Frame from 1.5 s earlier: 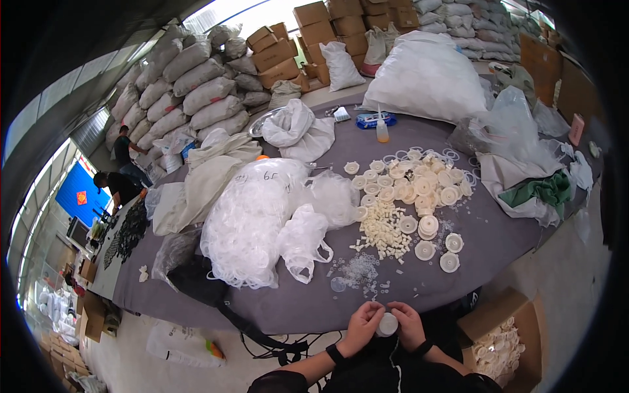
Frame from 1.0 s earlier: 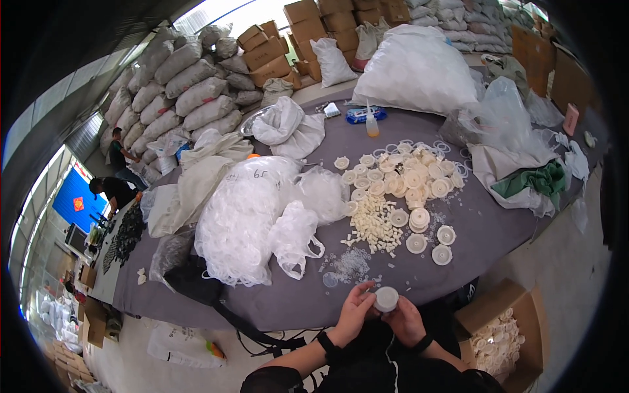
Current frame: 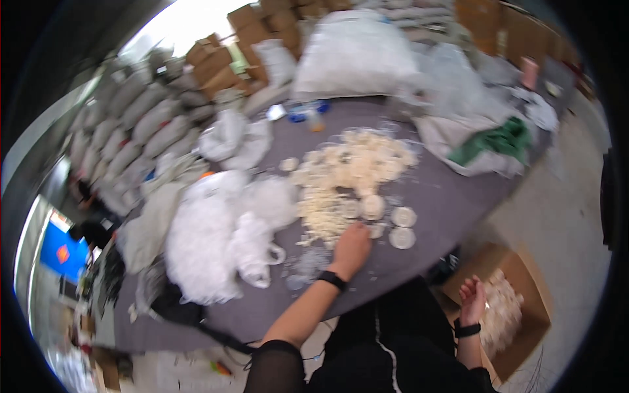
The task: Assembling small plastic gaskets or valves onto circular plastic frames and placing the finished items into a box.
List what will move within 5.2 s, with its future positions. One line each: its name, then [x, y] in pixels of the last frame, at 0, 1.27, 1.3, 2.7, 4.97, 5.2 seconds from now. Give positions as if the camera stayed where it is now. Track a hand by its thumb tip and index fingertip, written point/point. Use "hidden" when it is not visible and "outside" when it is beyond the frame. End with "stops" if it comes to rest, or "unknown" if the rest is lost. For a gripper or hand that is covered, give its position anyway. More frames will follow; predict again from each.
round cream plastic frame: [374, 230] [353, 283] [354, 283] [342, 277] [359, 292] [372, 301]
translucent gasket ring: hidden [221, 295] [221, 296] [338, 284] [354, 294] [367, 302]
left hand: [366, 238]/[366, 234] [227, 292]/[221, 294] [226, 292]/[219, 294] [324, 287]/[325, 284] [343, 292]/[351, 285] [358, 282]/[366, 291]
right hand: [479, 283]/[474, 277] [362, 278]/[355, 274] [363, 278]/[355, 273] [355, 276]/[345, 271] [367, 285]/[359, 285] [377, 281]/[367, 285]

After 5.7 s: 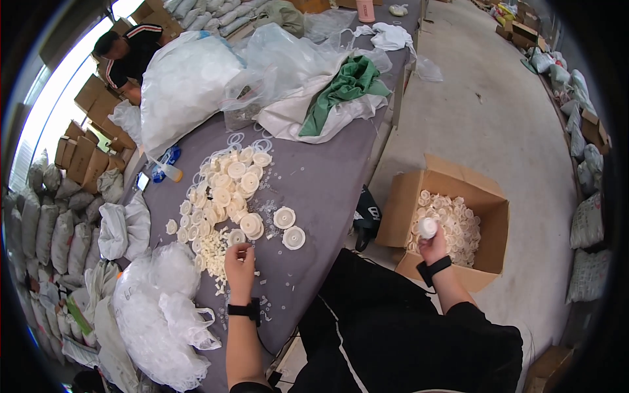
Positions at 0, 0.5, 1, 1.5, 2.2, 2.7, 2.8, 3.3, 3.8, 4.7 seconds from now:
round cream plastic frame: [200, 263] [198, 263] [260, 299] [267, 318] [270, 313] [274, 316] [271, 318] [265, 318] [264, 324] [302, 291]
translucent gasket ring: hidden hidden hidden hidden [215, 364] [222, 351] [216, 347] [275, 312] [275, 318] [303, 284]
left hand: [251, 252]/[247, 248] [203, 272]/[197, 267] [260, 305]/[263, 300] [215, 360]/[215, 363] [218, 365]/[220, 369] [222, 354]/[220, 354] [217, 353]/[216, 353] [278, 330]/[273, 324] [271, 329]/[265, 321] [293, 301]/[288, 293]
right hand: [439, 221]/[429, 224] [411, 221]/[398, 222] [278, 294]/[269, 289] [285, 292]/[282, 300] [287, 292]/[283, 300] [291, 296]/[286, 302] [288, 301]/[282, 305] [286, 302]/[277, 303] [290, 319]/[274, 308] [320, 283]/[308, 277]

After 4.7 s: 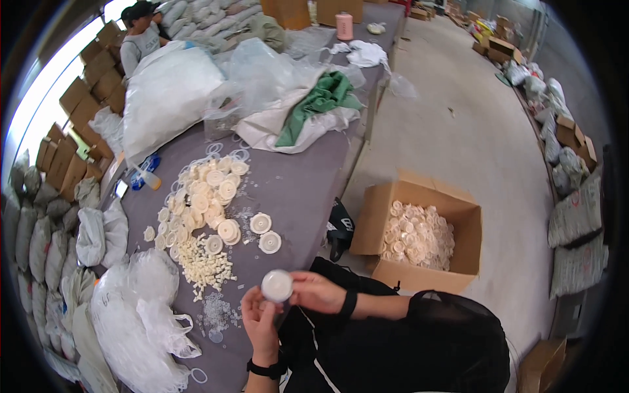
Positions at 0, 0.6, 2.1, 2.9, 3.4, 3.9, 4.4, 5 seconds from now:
round cream plastic frame: hidden hidden [196, 204] [236, 296] [231, 299] [237, 310] [235, 307] [239, 300]
left hand: [269, 302]/[263, 295] [314, 341]/[320, 338] [224, 318]/[226, 300] [235, 304]/[232, 296] [232, 311]/[227, 308] [232, 315]/[226, 316] [241, 320]/[236, 318] [242, 310]/[232, 310]
right hand: [294, 284]/[282, 279] [379, 233]/[373, 232] [209, 207]/[205, 198] [241, 289]/[235, 281] [238, 297]/[230, 284] [242, 298]/[236, 299] [244, 290]/[237, 298] [248, 305]/[237, 291]

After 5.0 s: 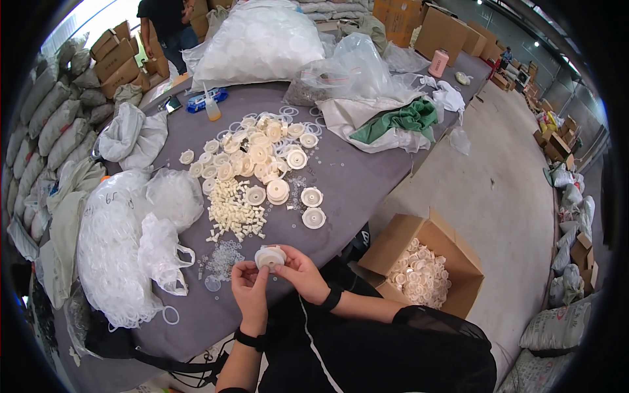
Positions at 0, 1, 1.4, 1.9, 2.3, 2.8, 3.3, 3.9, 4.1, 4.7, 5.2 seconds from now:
round cream plastic frame: [270, 258] [267, 272] [289, 274] [343, 239] [385, 250] [312, 240] [276, 232] stops
round cream plastic frame: [313, 217] [313, 217] [313, 217] [313, 217] [313, 217] [275, 222] [251, 239] [252, 240] [240, 243] [263, 258] [263, 258]
left hand: [265, 269]/[254, 265] [259, 283]/[262, 268] [267, 261]/[282, 273] [328, 230]/[338, 238] [325, 237]/[323, 232] [274, 230]/[272, 228] [245, 251]/[242, 241] [255, 251]/[255, 228] [251, 250]/[237, 226] [265, 237]/[261, 234] [281, 265]/[275, 254]
right hand: [276, 267]/[270, 248] [283, 272]/[270, 264] [297, 248]/[286, 260] [359, 230]/[342, 235] [395, 245]/[386, 244] [323, 227]/[314, 231] [305, 236]/[297, 230] [295, 243]/[288, 239] [294, 246]/[288, 242] [291, 249]/[284, 245] [289, 246]/[283, 247]

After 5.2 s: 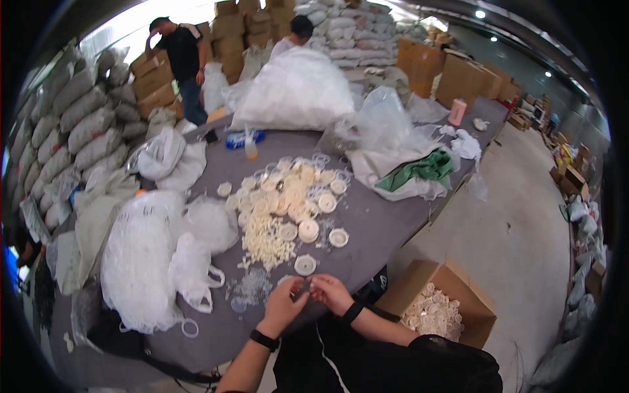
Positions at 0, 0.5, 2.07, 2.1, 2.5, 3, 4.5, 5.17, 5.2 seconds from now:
round cream plastic frame: [305, 264] [305, 264] [305, 264] [305, 264] [305, 267] [314, 279] [323, 295] [311, 304] [312, 302]
small cream valve peg: [308, 281] [319, 283] [327, 281] [329, 280] [327, 279] [316, 285] hidden hidden hidden
left hand: [307, 294]/[303, 284] [234, 282]/[231, 279] [318, 282]/[318, 270] [317, 279]/[317, 266] [302, 268]/[296, 262] [307, 285]/[299, 280] [315, 303]/[308, 298] [266, 309]/[266, 306] [252, 306]/[251, 304]
right hand: [316, 279]/[309, 280] [324, 281]/[315, 280] [335, 281]/[328, 278] [336, 280]/[330, 277] [332, 281]/[328, 279] [323, 289]/[319, 285] [325, 302]/[322, 287] [314, 303]/[305, 302] [315, 302]/[305, 302]

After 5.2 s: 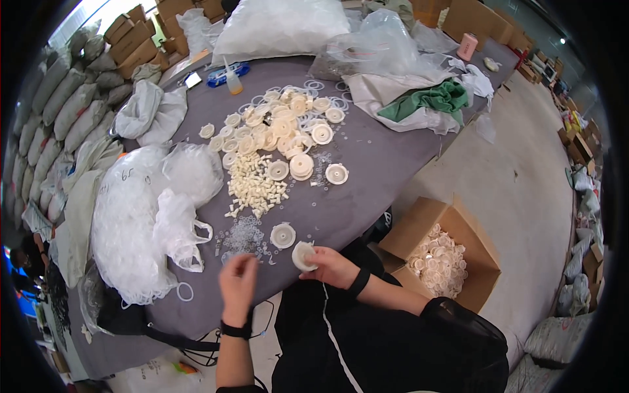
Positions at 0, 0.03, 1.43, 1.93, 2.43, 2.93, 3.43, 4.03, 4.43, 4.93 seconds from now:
round cream plastic frame: [304, 256] [305, 253] [312, 289] [315, 289] [320, 292] [316, 283] [304, 245] [320, 198] stops
small cream valve peg: hidden hidden hidden hidden hidden hidden hidden [237, 217] [250, 225] [301, 247]
left hand: [255, 266]/[255, 262] [240, 263]/[239, 261] [297, 284]/[299, 281] [305, 294]/[305, 280] [309, 299]/[308, 289] [302, 291]/[302, 278] [280, 252]/[277, 249] [241, 218]/[236, 214] [254, 228]/[253, 224] [262, 269]/[258, 262]
right hand: [308, 256]/[297, 254] [308, 254]/[298, 254] [319, 286]/[310, 279] [322, 288]/[317, 280] [321, 292]/[313, 283] [319, 287]/[322, 276] [312, 239]/[308, 230] [327, 222]/[325, 212] [331, 226]/[326, 217] [304, 247]/[298, 244]

